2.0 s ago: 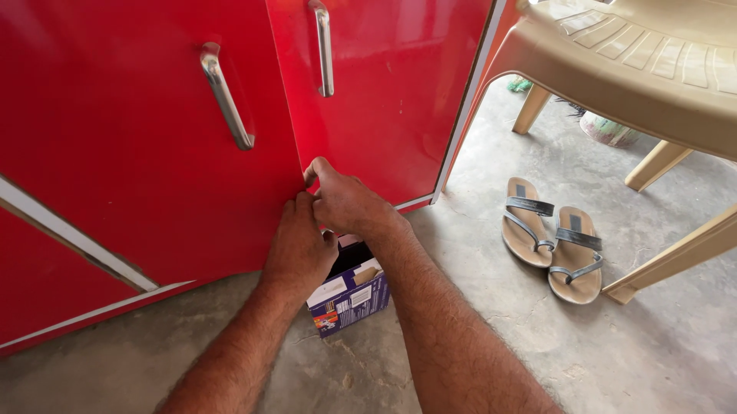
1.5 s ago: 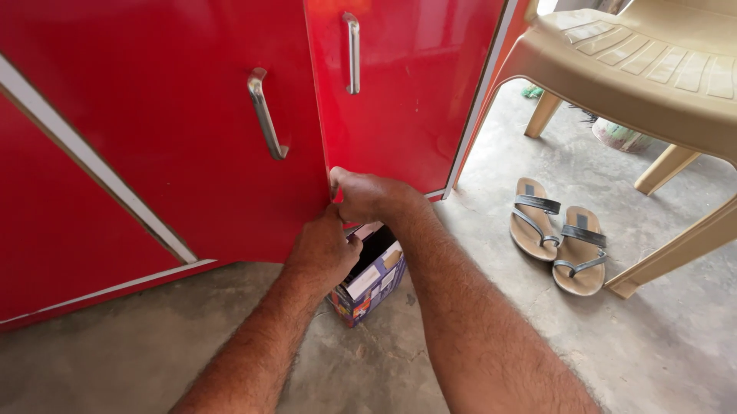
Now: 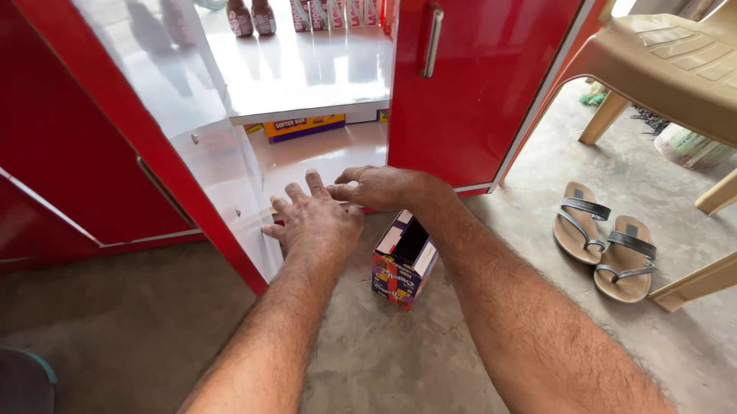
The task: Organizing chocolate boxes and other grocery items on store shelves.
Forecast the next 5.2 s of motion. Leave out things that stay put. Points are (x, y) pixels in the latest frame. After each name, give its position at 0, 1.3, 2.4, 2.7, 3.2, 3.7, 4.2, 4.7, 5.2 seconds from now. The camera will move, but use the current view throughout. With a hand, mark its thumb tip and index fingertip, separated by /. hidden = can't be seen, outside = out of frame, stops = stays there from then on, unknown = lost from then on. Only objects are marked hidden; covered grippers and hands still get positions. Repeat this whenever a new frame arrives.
purple chocolate box: (404, 260) (404, 260) (416, 265) (419, 262) (377, 262) (368, 252) (369, 255) (358, 222) (357, 222)
red cabinet door with steel handle: (173, 138) (158, 193) stops
left hand: (354, 209)/(310, 175) (322, 251)/(297, 226) (419, 283)/(374, 242) (433, 292)/(374, 239) (352, 284)/(334, 218) (351, 268)/(323, 209) (370, 248)/(343, 187) (358, 220)/(337, 177) (354, 226)/(339, 183)
right hand: (327, 192)/(341, 185) (316, 238)/(320, 209) (385, 253)/(375, 228) (393, 246)/(395, 240) (360, 234)/(354, 214) (356, 221)/(347, 206) (345, 197)/(355, 189) (351, 176)/(363, 158) (358, 193)/(387, 173)

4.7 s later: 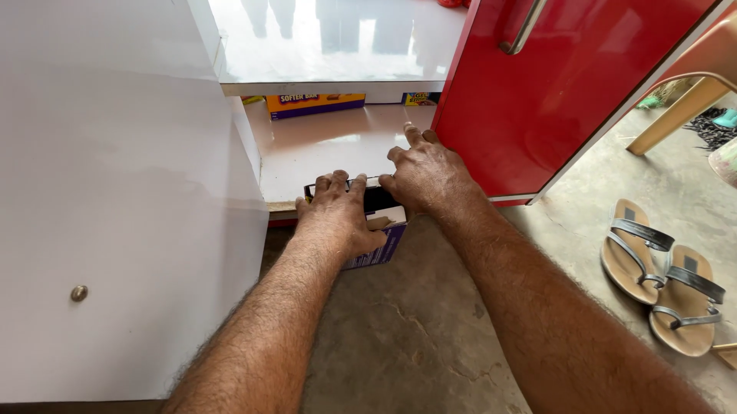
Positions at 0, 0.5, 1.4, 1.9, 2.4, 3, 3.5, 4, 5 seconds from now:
purple chocolate box: (371, 223) (369, 227) (372, 241) (365, 231) (360, 231) (359, 229) (361, 233) (393, 262) (383, 276)
red cabinet door with steel handle: (553, 86) (553, 86) (553, 86) (553, 86) (546, 99) (541, 94) (548, 100) (641, 127) outside
left hand: (388, 238)/(362, 178) (383, 248)/(365, 186) (391, 253)/(373, 179) (369, 247)/(370, 188) (369, 243)/(362, 190) (366, 244)/(361, 190) (366, 256)/(364, 196) (393, 286)/(402, 220) (360, 271)/(344, 231)
right hand: (382, 180)/(398, 156) (390, 203)/(428, 178) (371, 173)/(385, 151) (377, 198)/(387, 178) (368, 199)/(418, 176) (366, 199)/(414, 172) (366, 212)/(411, 178) (390, 249)/(411, 215) (412, 279)/(413, 211)

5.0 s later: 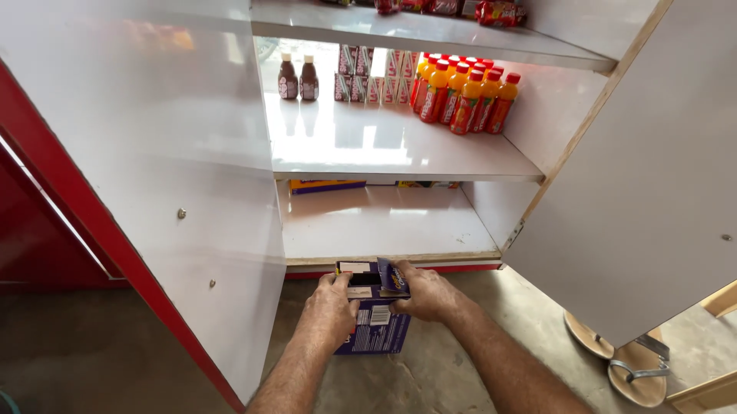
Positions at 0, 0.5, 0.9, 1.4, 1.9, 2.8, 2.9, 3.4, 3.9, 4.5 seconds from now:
purple chocolate box: (372, 307) (374, 301) (375, 301) (374, 301) (377, 302) (374, 283) (378, 277) (389, 230) (409, 218) (410, 211)
left hand: (355, 304)/(345, 274) (360, 315)/(349, 280) (358, 317)/(345, 283) (356, 320)/(342, 283) (363, 325)/(344, 283) (360, 300)/(340, 264) (364, 297)/(345, 260) (383, 270)/(362, 226) (397, 250)/(383, 206) (392, 243)/(388, 197)
right hand: (394, 313)/(396, 262) (388, 315)/(393, 262) (385, 316)/(388, 270) (384, 316)/(390, 269) (387, 314)/(397, 270) (377, 303)/(398, 253) (382, 299)/(402, 249) (401, 253)/(416, 213) (410, 235)/(426, 208) (414, 240)/(424, 200)

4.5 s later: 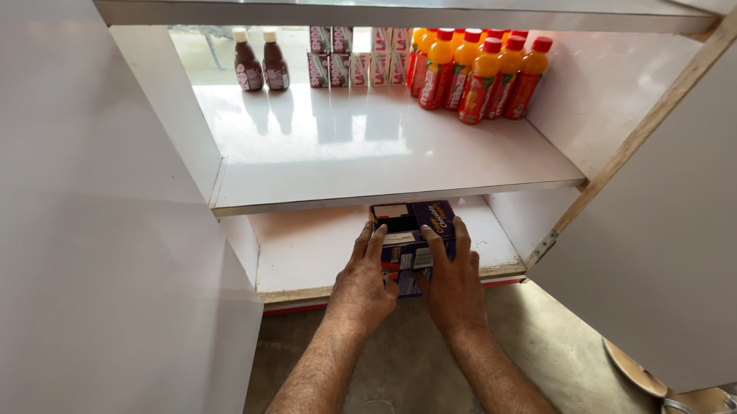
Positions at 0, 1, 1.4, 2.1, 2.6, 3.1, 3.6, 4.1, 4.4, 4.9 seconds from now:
left hand: (388, 289)/(379, 227) (379, 289)/(363, 229) (377, 293)/(361, 231) (389, 298)/(380, 237) (380, 295)/(384, 239) (388, 298)/(391, 242) (376, 300)/(391, 244) (373, 305)/(389, 247) (376, 298)/(389, 247) (377, 316)/(388, 245)
right hand: (416, 280)/(428, 229) (405, 282)/(426, 219) (408, 293)/(429, 223) (414, 286)/(425, 223) (410, 304)/(415, 235) (400, 300)/(414, 234) (412, 305)/(415, 237) (423, 304)/(418, 237) (421, 306)/(417, 239) (417, 308)/(416, 238)

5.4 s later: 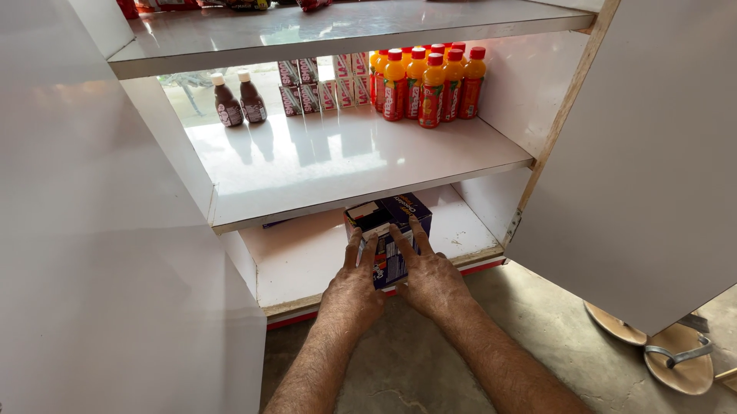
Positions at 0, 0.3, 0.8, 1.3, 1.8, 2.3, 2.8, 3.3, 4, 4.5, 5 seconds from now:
purple chocolate box: (387, 236) (387, 236) (387, 236) (389, 239) (391, 237) (393, 239) (394, 240) (393, 239) (394, 236) (397, 257) (399, 251)
left hand: (369, 303)/(371, 236) (366, 303)/(371, 236) (365, 304)/(371, 240) (365, 302)/(362, 238) (373, 292)/(363, 233) (374, 302)/(365, 244) (377, 311)/(361, 256) (377, 307)/(356, 258) (382, 282)/(358, 252) (377, 261)/(361, 243) (383, 254)/(368, 240)
right hand: (404, 289)/(394, 226) (403, 291)/(394, 227) (402, 291)/(394, 229) (396, 272)/(410, 212) (399, 276)/(411, 223) (400, 289)/(408, 233) (403, 302)/(407, 250) (406, 303)/(411, 256) (406, 294)/(417, 247) (407, 279)/(419, 248) (403, 271)/(424, 241)

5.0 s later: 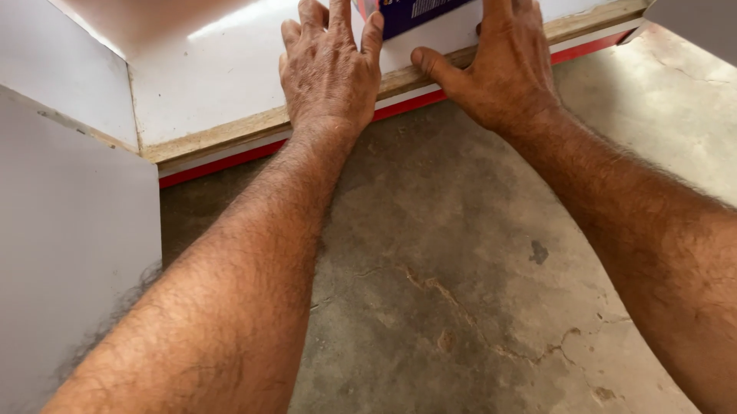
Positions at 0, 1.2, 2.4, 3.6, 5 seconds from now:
purple chocolate box: (415, 12) outside outside outside outside
left hand: (379, 20)/outside (371, 20)/outside (385, 24)/outside (396, 20)/outside (399, 24)/outside
right hand: (420, 60)/outside (413, 51)/outside (440, 20)/outside (403, 34)/outside (397, 34)/outside

